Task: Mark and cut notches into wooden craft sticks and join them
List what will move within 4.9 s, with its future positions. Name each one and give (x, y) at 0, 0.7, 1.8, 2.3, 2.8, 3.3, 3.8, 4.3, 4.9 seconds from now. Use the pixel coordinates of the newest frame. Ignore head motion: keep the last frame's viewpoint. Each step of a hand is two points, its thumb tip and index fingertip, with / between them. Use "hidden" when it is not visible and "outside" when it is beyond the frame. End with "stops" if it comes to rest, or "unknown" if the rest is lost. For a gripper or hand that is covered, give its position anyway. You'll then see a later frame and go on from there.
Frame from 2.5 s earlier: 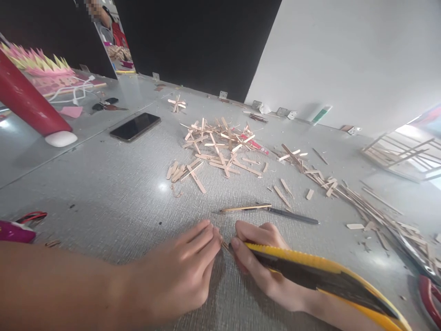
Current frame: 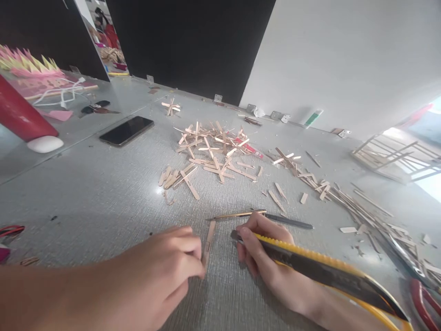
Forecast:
yellow utility knife: (317, 268) (319, 269) (308, 265) (307, 284) (314, 279) (311, 266) (307, 274) (311, 281) (310, 275)
notched wooden craft stick: (208, 246) (230, 252) (232, 255) (233, 254) (229, 249) (231, 254) (231, 252) stops
left hand: (189, 267)/(204, 284) (211, 295)/(235, 259) (210, 295)/(238, 257) (208, 288)/(234, 254) (204, 292)/(234, 253) (206, 290)/(234, 255) (209, 289)/(234, 251) (207, 290)/(235, 251) (204, 290)/(234, 254)
right hand: (239, 227)/(247, 254) (237, 231)/(248, 258) (233, 231)/(244, 256) (231, 235)/(246, 262) (235, 236)/(249, 264) (232, 230)/(244, 259) (234, 233)/(247, 261) (234, 236)/(250, 264) (231, 235)/(245, 262)

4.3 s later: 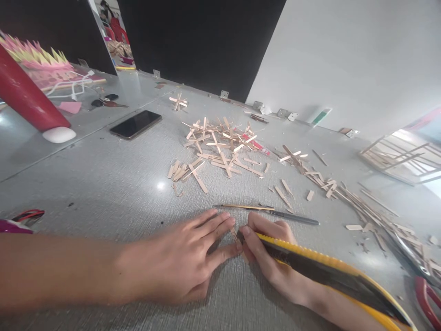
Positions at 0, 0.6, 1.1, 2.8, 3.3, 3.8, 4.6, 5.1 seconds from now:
yellow utility knife: (320, 269) (322, 265) hidden (328, 263) (322, 254) (323, 256) (324, 259) (327, 266)
left hand: (216, 277)/(244, 242) (214, 276)/(243, 245) (215, 275)/(243, 243) (200, 261)/(243, 243) (200, 263)/(243, 244) (203, 262)/(241, 245) (214, 277)/(245, 247) (211, 279)/(240, 247)

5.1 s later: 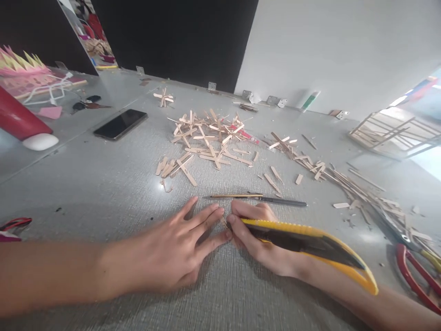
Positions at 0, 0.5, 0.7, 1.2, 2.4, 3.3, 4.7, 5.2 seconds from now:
yellow utility knife: (303, 242) (303, 240) (301, 239) (295, 244) (284, 212) stops
notched wooden craft stick: (227, 230) (195, 239) (205, 209) (219, 234) (212, 222) (207, 226) (210, 230) (209, 231)
slim gold craft knife: (236, 196) (236, 196) (236, 196) (236, 196) (231, 198) (235, 219) hidden hidden
long dark gray metal file: (283, 201) (283, 201) (283, 201) (283, 201) (297, 202) (317, 176) stops
left hand: (204, 266)/(229, 234) (186, 248)/(201, 239) (194, 215)/(197, 234) (216, 233)/(196, 269) (206, 220)/(184, 250) (202, 223)/(191, 243) (196, 228)/(187, 244) (195, 230)/(186, 246)
right hand: (228, 216)/(246, 235) (232, 212)/(243, 230) (231, 213)/(240, 230) (229, 218)/(237, 233) (247, 199)/(240, 204) (252, 227)/(240, 225) unknown

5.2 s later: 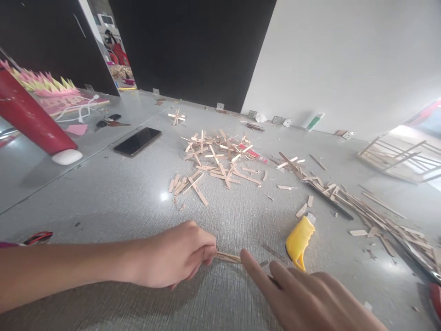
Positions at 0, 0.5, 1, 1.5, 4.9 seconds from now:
notched wooden craft stick: (223, 256) (216, 247) (215, 240) (214, 236) (237, 246)
slim gold craft knife: hidden (233, 256) (228, 248) (223, 244) hidden
left hand: (208, 253)/(200, 272) (205, 252)/(193, 272) (207, 249)/(196, 269) (198, 248)/(193, 270) (232, 255)/(231, 284)

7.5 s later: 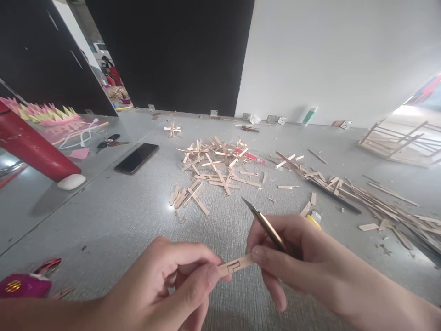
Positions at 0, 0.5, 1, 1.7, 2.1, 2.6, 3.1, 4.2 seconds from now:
notched wooden craft stick: (234, 267) (232, 283) (237, 284) (225, 262) (223, 267) stops
slim gold craft knife: (267, 228) (258, 244) (260, 241) (246, 248) (240, 268) (238, 272) (238, 272) (232, 274)
left hand: (231, 265)/(213, 310) (231, 290)/(202, 327) (232, 282)/(199, 326) (221, 261)/(211, 289) (219, 260)/(206, 289) (222, 262)/(203, 291) (222, 262)/(200, 289) (219, 264)/(201, 291)
right hand: (244, 247)/(252, 268) (230, 284)/(250, 290) (243, 271)/(240, 279) (250, 247)/(246, 260) (268, 274)/(246, 270) (270, 296)/(238, 266) (267, 298)/(238, 267) (263, 296)/(244, 276)

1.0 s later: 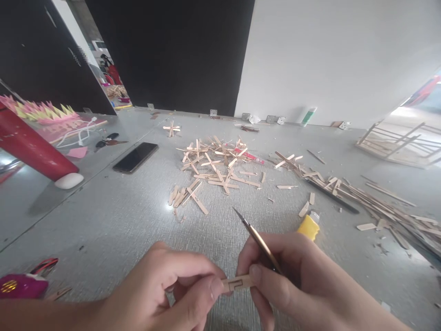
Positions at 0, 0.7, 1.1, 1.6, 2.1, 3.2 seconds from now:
notched wooden craft stick: (235, 284) (223, 262) (222, 267) stops
slim gold craft knife: (259, 241) (245, 248) (238, 268) (236, 272) (236, 272) (231, 274)
left hand: (230, 282)/(197, 326) (219, 261)/(209, 288) (217, 260)/(205, 289) (220, 262)/(201, 291) (221, 262)/(198, 289) (218, 264)/(199, 291)
right hand: (241, 271)/(238, 279) (248, 247)/(245, 260) (266, 273)/(245, 269) (268, 296)/(237, 266) (265, 298)/(236, 267) (261, 295)/(243, 276)

